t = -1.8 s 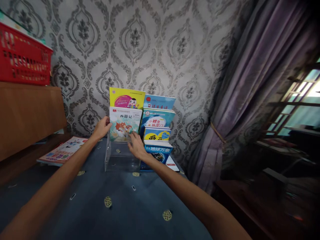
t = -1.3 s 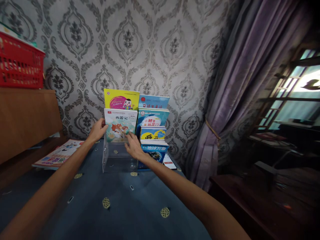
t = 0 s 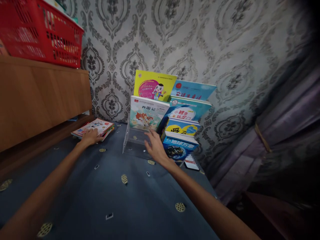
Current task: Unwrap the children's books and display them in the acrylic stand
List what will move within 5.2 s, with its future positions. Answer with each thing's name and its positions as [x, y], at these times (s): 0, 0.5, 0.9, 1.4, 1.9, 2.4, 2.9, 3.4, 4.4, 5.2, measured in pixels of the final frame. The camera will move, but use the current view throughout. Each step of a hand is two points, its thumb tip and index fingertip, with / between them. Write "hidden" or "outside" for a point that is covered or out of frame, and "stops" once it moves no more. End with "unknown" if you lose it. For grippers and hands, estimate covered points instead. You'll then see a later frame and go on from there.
orange-bordered picture puzzle book: [94, 128] [93, 128] [94, 128] [95, 127] [97, 135] [96, 135] [93, 142] [90, 179] [147, 200] [148, 200]
left hand: [103, 137]/[97, 133] [97, 141]/[95, 134] [96, 139]/[95, 134] [90, 134]/[90, 135] [79, 145]/[81, 143] [102, 141]/[106, 144] [90, 152]/[93, 148] [80, 183]/[74, 178] [132, 193]/[130, 177] [132, 173]/[132, 168]
right hand: [146, 141]/[143, 134] [136, 178]/[131, 171] [137, 181]/[133, 175] [137, 181]/[132, 176] [137, 181]/[132, 177] [136, 181]/[132, 177] [136, 181]/[132, 177] [136, 181]/[132, 177] [133, 189]/[127, 182] [135, 180]/[136, 166]

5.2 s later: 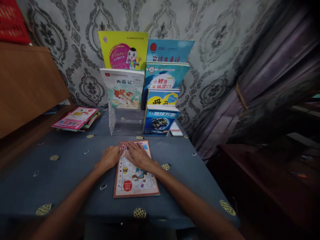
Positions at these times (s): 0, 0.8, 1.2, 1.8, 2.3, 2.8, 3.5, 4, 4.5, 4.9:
left hand: [122, 150]/[123, 147] [122, 148]/[123, 144] [122, 148]/[124, 144] [137, 158]/[142, 152] [144, 180]/[153, 178] [140, 191]/[150, 188] [120, 148]/[123, 144] stops
right hand: [126, 155]/[125, 144] [139, 153]/[138, 144] [145, 147]/[140, 141] [146, 145]/[140, 141] [145, 148]/[140, 141] [144, 150]/[139, 143] [118, 177]/[112, 166] [116, 195]/[113, 179] [141, 190]/[136, 175] [140, 174]/[137, 161]

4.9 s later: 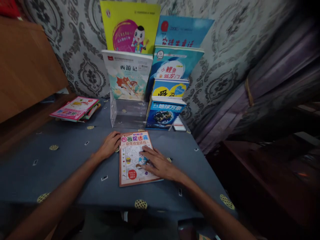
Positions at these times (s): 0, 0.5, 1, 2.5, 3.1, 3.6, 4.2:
left hand: [121, 139]/[124, 136] [122, 137]/[125, 136] [125, 136]/[124, 135] [154, 183]/[162, 179] [153, 183]/[161, 179] [153, 183]/[161, 179] [126, 144]/[125, 135]
right hand: [141, 167]/[139, 154] [137, 144]/[136, 136] [140, 143]/[141, 134] [143, 141]/[143, 132] [143, 141]/[143, 133] [143, 141]/[143, 133] [144, 143]/[144, 135]

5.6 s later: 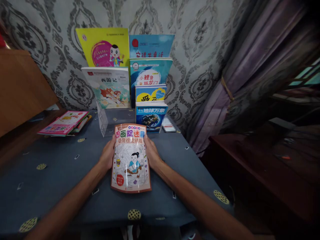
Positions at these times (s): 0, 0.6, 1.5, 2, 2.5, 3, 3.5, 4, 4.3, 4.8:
orange-bordered picture puzzle book: [131, 159] [124, 167] [122, 171] [121, 167] [124, 162] stops
left hand: [117, 135]/[122, 137] [120, 139]/[122, 142] [120, 146]/[120, 143] [119, 145]/[119, 142] [113, 144]/[115, 137] [112, 146]/[112, 143] [126, 155]/[130, 149] [143, 187]/[148, 174] [137, 172]/[141, 163] [112, 145]/[111, 139]
right hand: [144, 133]/[136, 136] [141, 138]/[140, 137] [124, 149]/[122, 140] [117, 195]/[114, 174] [138, 159]/[138, 149] [138, 149]/[136, 142] [138, 150]/[136, 143] [139, 149]/[136, 143] [139, 150]/[136, 143] [133, 160]/[135, 142]

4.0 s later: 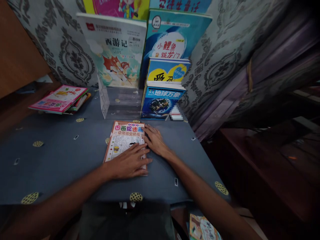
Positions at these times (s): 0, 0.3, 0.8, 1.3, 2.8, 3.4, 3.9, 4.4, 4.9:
orange-bordered picture puzzle book: [127, 147] [127, 148] [127, 148] [129, 146] [128, 164] [128, 163] [128, 163] [127, 164] [127, 169]
left hand: [146, 173]/[152, 161] [142, 159]/[146, 150] [115, 129]/[114, 122] [117, 130]/[118, 124] [106, 180]/[119, 177] [106, 180]/[119, 177] [106, 179]/[119, 177] [108, 182]/[118, 178] [108, 185]/[115, 179]
right hand: [143, 135]/[140, 128] [143, 136]/[140, 128] [136, 146]/[139, 128] [140, 140]/[144, 122] [143, 162]/[132, 159] [119, 145]/[123, 131] [134, 151]/[138, 136] [157, 182]/[143, 168] [152, 195]/[143, 178]

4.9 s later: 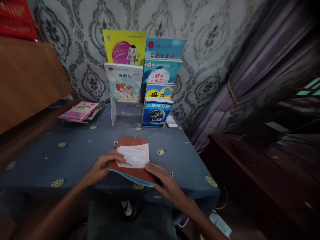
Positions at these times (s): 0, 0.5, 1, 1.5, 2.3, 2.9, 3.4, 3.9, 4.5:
orange-bordered picture puzzle book: [133, 159] [134, 133] [137, 124] [138, 126] [136, 123] [130, 114] [117, 64] [122, 66] [119, 71]
left hand: [120, 166]/[124, 164] [118, 131]/[122, 125] [124, 130]/[126, 122] [125, 131]/[128, 124] [122, 129]/[122, 127] [117, 121]/[118, 120] [106, 82]/[106, 77] unknown
right hand: [152, 182]/[144, 167] [148, 136]/[143, 136] [147, 133]/[144, 132] [147, 133]/[145, 131] [146, 133]/[143, 132] [143, 123]/[140, 124] [136, 79]/[134, 81] [140, 79]/[137, 80] [140, 78]/[136, 76]

